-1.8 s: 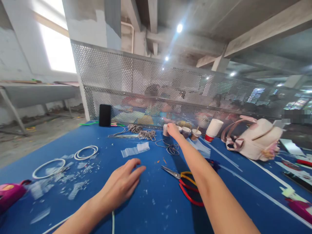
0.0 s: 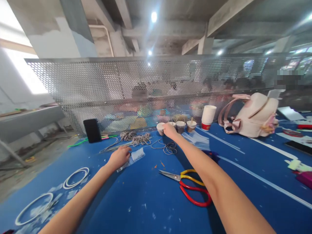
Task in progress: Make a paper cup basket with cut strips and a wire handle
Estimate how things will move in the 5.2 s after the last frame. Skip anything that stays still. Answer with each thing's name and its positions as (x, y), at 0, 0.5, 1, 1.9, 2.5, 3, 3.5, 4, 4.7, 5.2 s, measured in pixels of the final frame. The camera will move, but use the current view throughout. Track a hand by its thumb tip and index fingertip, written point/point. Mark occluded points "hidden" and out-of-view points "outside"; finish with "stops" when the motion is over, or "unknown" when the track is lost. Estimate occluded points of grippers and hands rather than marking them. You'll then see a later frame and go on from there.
red and yellow scissors: (188, 184) (188, 184) (188, 184) (188, 184) (188, 184) (188, 184) (188, 184) (188, 184) (188, 184) (185, 177)
left hand: (128, 153)/(132, 152) (129, 152)/(133, 153) (129, 152)/(133, 154) (134, 152)/(135, 147) (129, 144)/(129, 141) (144, 165)/(153, 157) (130, 152)/(129, 147) (127, 151)/(127, 146) (126, 143)/(126, 141) (124, 143)/(128, 142)
right hand: (160, 129)/(161, 126) (156, 131)/(157, 127) (159, 129)/(159, 126) (168, 173)/(164, 174) (176, 180)/(173, 182) (171, 186)/(165, 185) (171, 192)/(168, 194) (171, 190)/(169, 193) (173, 190)/(172, 194) (183, 181)/(178, 180)

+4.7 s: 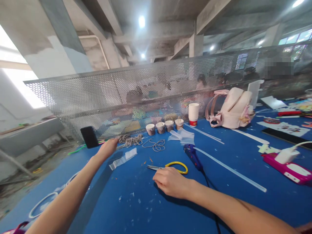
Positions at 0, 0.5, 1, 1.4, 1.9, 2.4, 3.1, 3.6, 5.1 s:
thin white wire: hidden hidden hidden hidden (108, 182) (148, 173) (147, 177) (147, 176) (151, 177)
red and yellow scissors: (171, 170) (169, 170) (168, 176) (168, 174) (172, 172) stops
clear plastic strip: (124, 159) (124, 159) (128, 158) (123, 153) (119, 153) stops
left hand: (119, 146)/(119, 144) (115, 145)/(119, 145) (118, 166)/(122, 166) (121, 164)/(121, 159) (136, 179)/(142, 177) (138, 183)/(144, 180) (139, 186)/(144, 184) (138, 183)/(142, 181) (135, 186)/(142, 183)
right hand: (157, 181)/(157, 184) (168, 174)/(164, 173) (173, 175)/(169, 177) (175, 173)/(170, 174) (150, 180)/(146, 172) (158, 164)/(156, 167) (157, 169)/(157, 171) (158, 167)/(158, 169) (166, 166)/(165, 168)

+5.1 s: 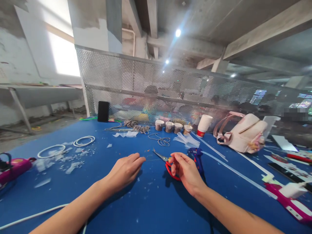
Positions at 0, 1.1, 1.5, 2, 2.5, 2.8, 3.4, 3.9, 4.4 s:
thin white wire: (156, 160) (149, 153) (148, 155) (153, 163) (122, 167) (120, 168) (111, 159) (109, 154) (109, 156)
left hand: (139, 163)/(144, 164) (123, 146)/(123, 151) (133, 153)/(129, 160) (143, 171)/(149, 174) (150, 172)/(155, 170) (149, 172)/(156, 170) (144, 160)/(147, 158) (142, 154)/(144, 152) (144, 155)/(145, 155)
right hand: (175, 154)/(171, 157) (182, 151)/(179, 155) (181, 153)/(176, 157) (176, 160)/(167, 164) (171, 165)/(162, 168) (169, 166)/(164, 173) (197, 175)/(192, 182) (197, 160)/(197, 156) (198, 158)/(198, 158)

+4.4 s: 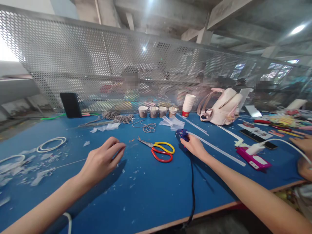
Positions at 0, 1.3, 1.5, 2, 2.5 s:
thin white wire: (76, 162) (43, 166) (38, 166) (76, 173) (72, 177)
length of gray cord: hidden (141, 127) (142, 127) (137, 125) (121, 141)
blue hot glue gun: (182, 135) (174, 136) stops
left hand: (122, 150)/(125, 149) (100, 139)/(106, 140) (95, 134)/(99, 138) (118, 152)/(124, 153) (115, 147)/(120, 141)
right hand: (182, 139)/(182, 139) (139, 123)/(140, 120) (139, 120)/(141, 118) (135, 117)/(136, 115) (118, 143)/(116, 143)

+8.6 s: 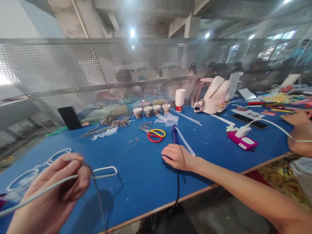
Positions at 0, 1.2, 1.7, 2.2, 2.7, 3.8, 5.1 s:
thin white wire: hidden hidden (106, 165) (109, 167) (101, 180) (122, 179) (124, 177)
length of gray cord: (100, 201) (129, 164) (130, 167) (130, 169) (127, 176) (131, 172) (130, 173)
blue hot glue gun: (175, 135) (175, 135) (175, 135) (175, 135) (174, 135) (179, 127) (163, 144)
left hand: (83, 157)/(81, 162) (124, 124)/(121, 126) (133, 131)/(132, 132) (137, 132)/(137, 133) (139, 138)/(139, 139) (145, 150)/(145, 148) (146, 148)/(144, 148)
right hand: (163, 157)/(163, 158) (213, 153)/(210, 151) (195, 129)/(194, 132) (204, 160)/(207, 167) (176, 142)/(178, 141) (174, 132)/(172, 135) (161, 151)/(162, 154)

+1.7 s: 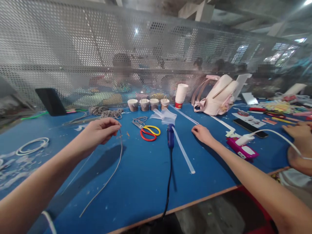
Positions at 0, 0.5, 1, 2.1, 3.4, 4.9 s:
thin white wire: (80, 169) (85, 171) (71, 190) (104, 182) (106, 180) (106, 181)
length of gray cord: (113, 173) (112, 175) (106, 185) (116, 174) (113, 176) (113, 176)
blue hot glue gun: (171, 136) (171, 136) (170, 136) (176, 129) (156, 146) (152, 153)
left hand: (122, 128)/(120, 130) (127, 130)/(126, 130) (127, 138)/(128, 139) (136, 150)/(136, 147) (136, 149)/(134, 148) (137, 148)/(131, 152)
right hand: (193, 131)/(191, 133) (199, 168)/(202, 176) (171, 144)/(173, 142) (170, 133)/(168, 136) (152, 154)/(153, 157) (154, 163)/(153, 164)

